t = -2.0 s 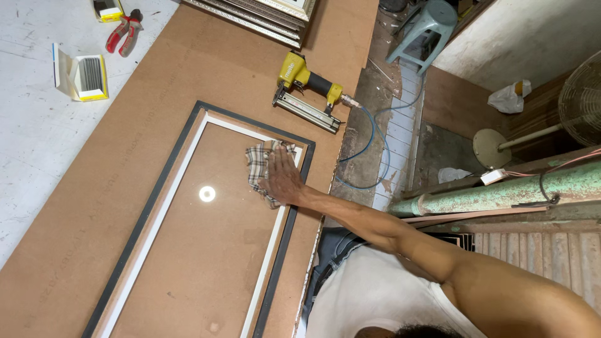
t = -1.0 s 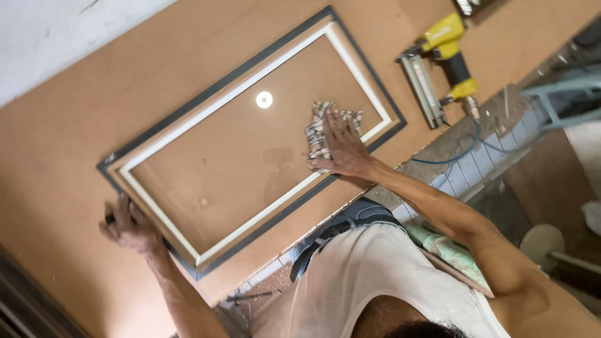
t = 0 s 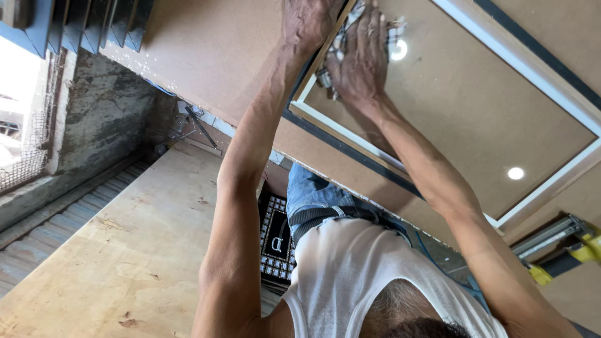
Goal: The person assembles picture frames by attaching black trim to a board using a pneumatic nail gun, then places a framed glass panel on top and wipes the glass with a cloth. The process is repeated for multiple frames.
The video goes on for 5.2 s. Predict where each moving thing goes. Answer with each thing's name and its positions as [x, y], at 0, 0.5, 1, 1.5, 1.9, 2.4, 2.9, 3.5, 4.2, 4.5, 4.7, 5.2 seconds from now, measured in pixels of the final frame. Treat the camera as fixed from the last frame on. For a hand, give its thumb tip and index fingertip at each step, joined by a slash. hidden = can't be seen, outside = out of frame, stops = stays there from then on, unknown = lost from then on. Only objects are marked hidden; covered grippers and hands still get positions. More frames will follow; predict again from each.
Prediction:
plaid cloth: [355, 49] [461, 160] [348, 81] [503, 145] [469, 186] [413, 131] outside hidden hidden hidden hidden hidden
picture board with brown backing: [277, 239] [277, 239] [277, 239] [277, 239] [277, 239] [277, 239] [277, 239] [277, 239] [277, 239] [271, 240] [270, 235] [269, 224]
right hand: [321, 41]/outside [424, 167]/[476, 134] [319, 98]/[346, 39] [488, 133]/[541, 102] [456, 180]/[488, 177] [406, 131]/[406, 117] outside [377, 261]/[387, 262] [276, 281]/[275, 283] [270, 297]/[274, 303] [272, 295]/[276, 299] [270, 283]/[272, 281]

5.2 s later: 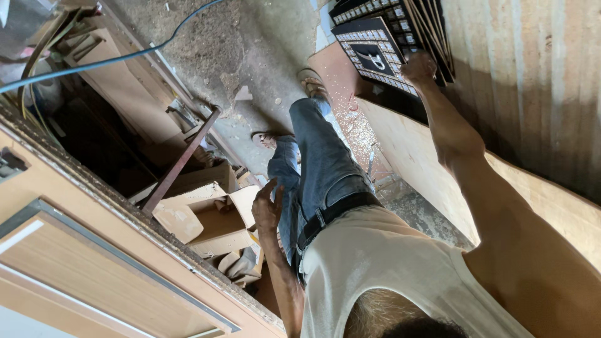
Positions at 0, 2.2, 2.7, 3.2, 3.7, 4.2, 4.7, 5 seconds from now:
picture board with brown backing: [374, 58] [104, 269] [122, 242] [115, 263] [117, 270] [134, 267] [127, 277] [113, 284]
right hand: [401, 61]/[398, 57] outside outside [4, 258]/outside [8, 257]/outside [14, 213]/outside [17, 218]/outside [20, 223]/outside

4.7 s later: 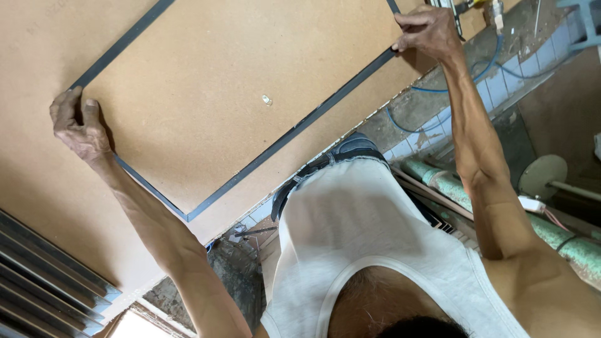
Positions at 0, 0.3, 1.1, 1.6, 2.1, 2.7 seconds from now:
yellow pneumatic nail gun: [465, 9] [465, 9] [465, 9] [465, 9] [465, 9] outside
picture board with brown backing: [239, 80] [234, 67] [229, 70] [235, 72] [241, 75] [241, 75]
left hand: [87, 93]/[70, 76] [89, 89]/[44, 72] [206, 187]/[155, 193] [205, 188]/[154, 193] [215, 190]/[157, 204] [377, 6]/outside
right hand: [386, 33]/[390, 8] [383, 36]/outside outside outside outside outside

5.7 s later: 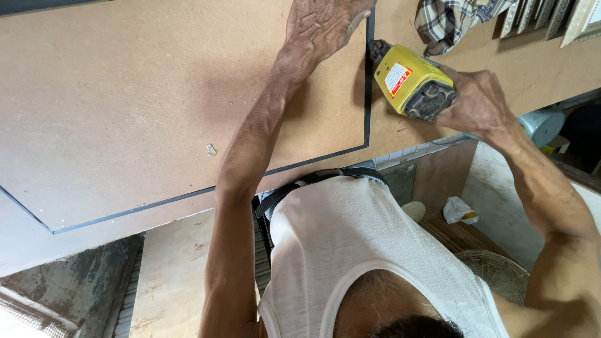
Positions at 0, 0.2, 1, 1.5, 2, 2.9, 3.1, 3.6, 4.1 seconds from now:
yellow pneumatic nail gun: [413, 84] [434, 88] [391, 147] [395, 67] [405, 29] [390, 26] [341, 37] [256, 42] [255, 38]
left hand: [371, 10]/outside [347, 1]/outside [93, 12]/outside [99, 7]/outside [93, 13]/outside [98, 15]/outside [96, 15]/[78, 0] [97, 15]/outside [102, 16]/outside
right hand: [429, 104]/[434, 68] [429, 126]/[431, 117] [380, 155]/[385, 139] [381, 77]/[384, 63] [396, 45]/[398, 38] [381, 44]/[388, 30] [338, 69]/[341, 47] [266, 77]/[264, 41] [268, 71]/[270, 42]

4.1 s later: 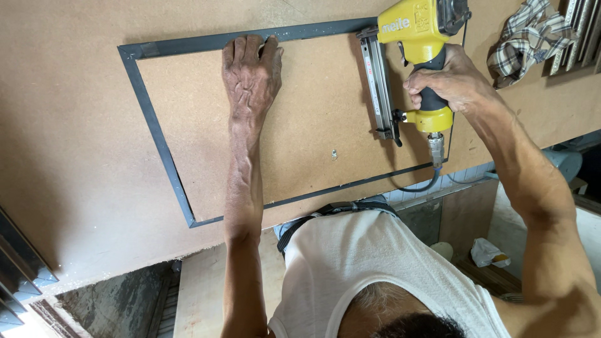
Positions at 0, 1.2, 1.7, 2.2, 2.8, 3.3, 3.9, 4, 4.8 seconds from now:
yellow pneumatic nail gun: [418, 58] [263, 55] [252, 56] [205, 92] [196, 99] [224, 172] [218, 181] [216, 185] [301, 193]
left hand: [280, 51]/[272, 39] [227, 75]/[196, 43] [226, 79]/[181, 39] [202, 133]/[174, 118] [199, 129]/[173, 114] [210, 187]/[188, 176] [206, 187]/[191, 180] [207, 187]/[192, 181] [233, 206]/[221, 185]
right hand: [408, 85]/[409, 66] [268, 89]/[258, 65] [261, 95]/[250, 70] [224, 126]/[209, 102] [214, 131]/[207, 106] [242, 202]/[233, 178] [237, 208]/[234, 189] [235, 212]/[230, 192] [318, 223]/[318, 214]

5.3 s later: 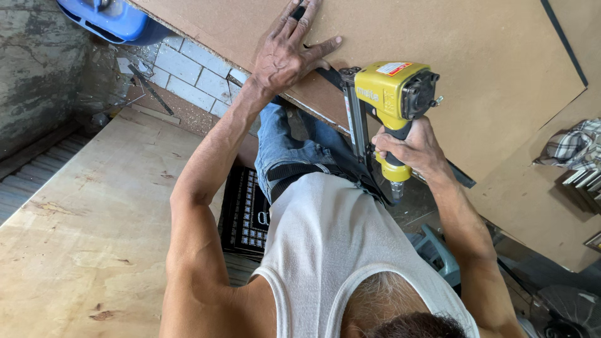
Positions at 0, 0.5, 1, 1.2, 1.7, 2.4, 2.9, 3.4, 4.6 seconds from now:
yellow pneumatic nail gun: [393, 105] [390, 112] [427, 161] [430, 179] [429, 182] [469, 220] [472, 216] [495, 221] [568, 200]
black picture frame with glass: [441, 52] [441, 52] [441, 52] [441, 52] [441, 52] [441, 52] [441, 52] [441, 52] [507, 65]
picture board with brown backing: [446, 52] [446, 52] [446, 52] [446, 52] [446, 52] [446, 52] [446, 52] [446, 52] [539, 92]
left hand: [320, 66]/[339, 40] [326, 69]/[342, 42] [339, 87]/[348, 52] [372, 121]/[388, 95] [384, 135]/[404, 109] [418, 164]/[440, 140] [418, 163]/[440, 145] [416, 161]/[440, 141] outside
right hand: [378, 141]/[376, 120] [368, 145]/[373, 122] [402, 185]/[409, 170] [407, 196]/[412, 186] [404, 201]/[409, 197] [446, 230]/[455, 217] [449, 230]/[455, 216] [482, 228]/[485, 218] [553, 206]/[553, 197]

